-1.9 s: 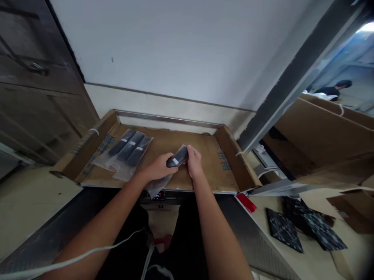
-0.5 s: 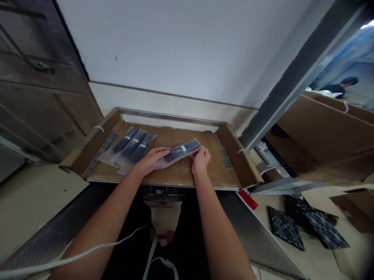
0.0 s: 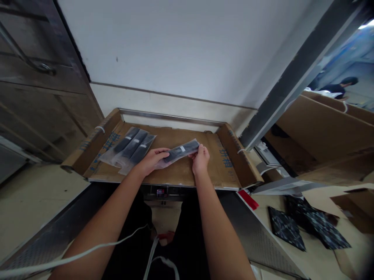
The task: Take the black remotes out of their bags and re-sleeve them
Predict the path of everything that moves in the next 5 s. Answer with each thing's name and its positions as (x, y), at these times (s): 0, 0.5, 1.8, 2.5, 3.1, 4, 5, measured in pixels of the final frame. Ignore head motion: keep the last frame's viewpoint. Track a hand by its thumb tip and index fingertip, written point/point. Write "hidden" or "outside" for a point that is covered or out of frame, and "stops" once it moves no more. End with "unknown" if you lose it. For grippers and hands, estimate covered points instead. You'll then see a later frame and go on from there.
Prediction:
black remote: (181, 152) (182, 141) (164, 143) (157, 140) (160, 141) (159, 141) (178, 141)
translucent plastic sleeve: (177, 154) (181, 143) (204, 111) (179, 145) (178, 142) (188, 148) (219, 156)
left hand: (171, 154)/(171, 151) (172, 157)/(174, 152) (169, 152)/(166, 151) (166, 147)/(160, 148) (168, 149)/(163, 149) (166, 146)/(162, 148) (166, 149)/(168, 149)
right hand: (201, 143)/(198, 149) (200, 122)/(199, 131) (246, 101)/(241, 101) (195, 146)/(194, 147) (190, 138)/(191, 135) (202, 140)/(203, 133) (170, 144)/(174, 143)

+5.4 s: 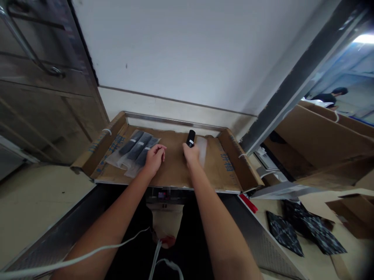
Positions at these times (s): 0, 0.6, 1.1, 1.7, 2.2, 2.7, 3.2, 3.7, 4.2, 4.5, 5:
black remote: (191, 142) (201, 150) (203, 151) (207, 152) stops
black remote: (146, 151) (146, 151) (146, 151) (146, 151) (162, 156) (171, 158) (170, 156) (172, 152) (173, 150) (172, 151) (173, 158)
translucent plastic sleeve: (141, 158) (141, 158) (141, 158) (141, 158) (158, 166) (172, 165) (173, 164) (174, 153) (175, 151) (175, 152) (176, 162)
left hand: (164, 149)/(165, 149) (166, 151)/(167, 151) (167, 151)/(168, 151) (163, 151)/(163, 147) (171, 157)/(162, 153) (179, 146)/(173, 148) (172, 142)/(166, 141) (156, 138)/(157, 141) (152, 140)/(157, 142) (151, 139)/(157, 141) (155, 140)/(159, 147)
right hand: (184, 145)/(187, 145) (199, 158)/(202, 151) (201, 158)/(204, 153) (194, 158)/(195, 162) (193, 158)/(194, 163) (192, 158)/(193, 164) (185, 154)/(184, 161) (180, 159)/(180, 155) (186, 155)/(186, 154) (184, 158)/(185, 160) (176, 167)/(175, 161)

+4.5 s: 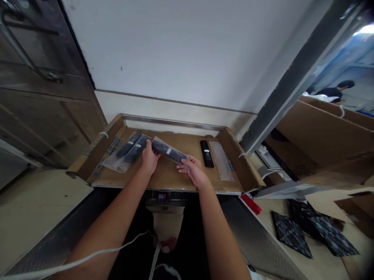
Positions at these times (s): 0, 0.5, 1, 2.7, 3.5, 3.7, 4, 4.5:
black remote: (169, 152) (171, 160) (174, 162) (191, 148) (198, 145) (200, 148) stops
translucent plastic sleeve: (172, 154) (174, 164) (176, 166) (168, 165) (156, 163) (160, 162) (164, 158) (167, 153)
left hand: (149, 140)/(155, 142) (153, 142)/(157, 149) (160, 142)/(162, 145) (161, 139)/(162, 139) (158, 139)/(160, 139) (158, 138)/(158, 139) (152, 138)/(150, 136) (156, 137)/(152, 135)
right hand: (181, 160)/(184, 161) (174, 169)/(173, 163) (170, 168)/(173, 164) (181, 156)/(183, 154) (197, 153)/(196, 148) (180, 154)/(179, 152) (169, 158)/(170, 154) (169, 158)/(170, 159)

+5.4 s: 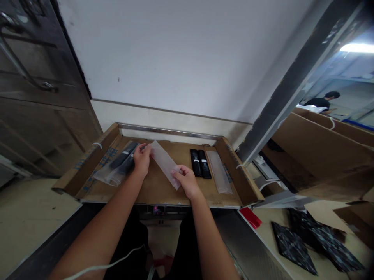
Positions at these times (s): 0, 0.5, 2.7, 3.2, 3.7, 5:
translucent plastic sleeve: (166, 164) (172, 158) hidden hidden hidden hidden
black remote: (129, 161) (129, 161) (129, 161) (129, 161) (129, 161) (167, 163)
translucent plastic sleeve: (125, 166) (125, 166) (125, 166) (125, 166) (125, 166) (169, 168)
left hand: (150, 145)/(147, 144) (152, 151)/(153, 148) (154, 153)/(155, 150) (154, 152)/(155, 150) (156, 155)/(158, 152) (154, 143)/(159, 150)
right hand: (172, 172)/(173, 172) (191, 165)/(197, 162) unknown

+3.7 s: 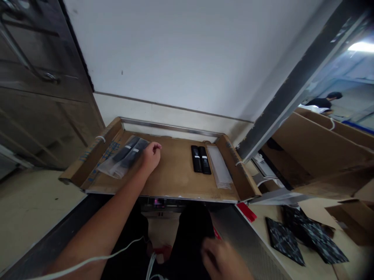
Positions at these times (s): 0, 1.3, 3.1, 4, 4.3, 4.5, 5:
black remote: (134, 153) (169, 158) (186, 156) (187, 156) stops
translucent plastic sleeve: (129, 159) (171, 163) hidden (151, 176) (151, 176) (152, 176) (155, 169)
left hand: (159, 149)/(160, 147) (157, 138)/(161, 145) unknown
right hand: (198, 237)/(197, 247) (175, 167)/(174, 165) (183, 163)/(180, 151) (186, 163)/(183, 157) (185, 156)/(182, 154) (181, 155)/(178, 152) (159, 174)/(159, 170)

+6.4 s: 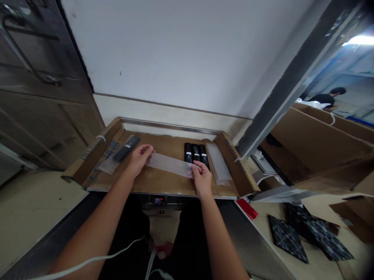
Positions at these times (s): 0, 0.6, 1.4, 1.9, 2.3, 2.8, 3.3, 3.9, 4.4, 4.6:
translucent plastic sleeve: (170, 165) (170, 165) (172, 162) (171, 160) (171, 161) (218, 163) stops
black remote in plastic sleeve: (123, 152) (123, 152) (123, 152) (123, 152) (123, 152) (123, 152) (123, 152) (123, 152) (125, 151) (132, 156)
left hand: (153, 147)/(151, 147) (149, 144)/(149, 149) (156, 153)/(156, 150) (153, 151)/(153, 147) (153, 151)/(153, 147) (152, 148)/(150, 146) (151, 148)/(151, 148) (152, 149)/(152, 149) (131, 149)/(124, 142) (140, 155)/(133, 151)
right hand: (193, 165)/(194, 162) (195, 164)/(194, 163) (194, 164)/(197, 161) (190, 168)/(195, 161) (189, 168)/(193, 163) (220, 176)/(227, 177) (220, 182)/(231, 180) (196, 182)/(196, 176) (179, 173)/(177, 175) (179, 173)/(177, 174)

